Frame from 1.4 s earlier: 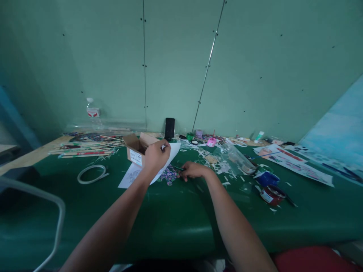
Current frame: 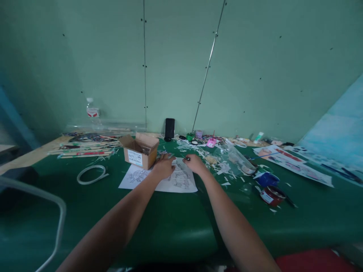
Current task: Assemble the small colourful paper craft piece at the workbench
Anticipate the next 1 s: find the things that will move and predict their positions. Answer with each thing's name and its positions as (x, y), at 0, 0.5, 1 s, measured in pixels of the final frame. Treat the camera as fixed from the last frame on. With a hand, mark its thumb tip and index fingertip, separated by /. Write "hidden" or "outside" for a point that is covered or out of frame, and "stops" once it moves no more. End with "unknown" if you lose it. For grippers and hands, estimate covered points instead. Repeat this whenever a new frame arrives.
small green-handled craft tool: (187, 159) (185, 160) (194, 148)
left hand: (174, 166)/(175, 158) (174, 166)/(171, 158) (181, 163)/(185, 162)
right hand: (183, 160)/(183, 160) (181, 161)/(181, 161) (186, 150)/(185, 153)

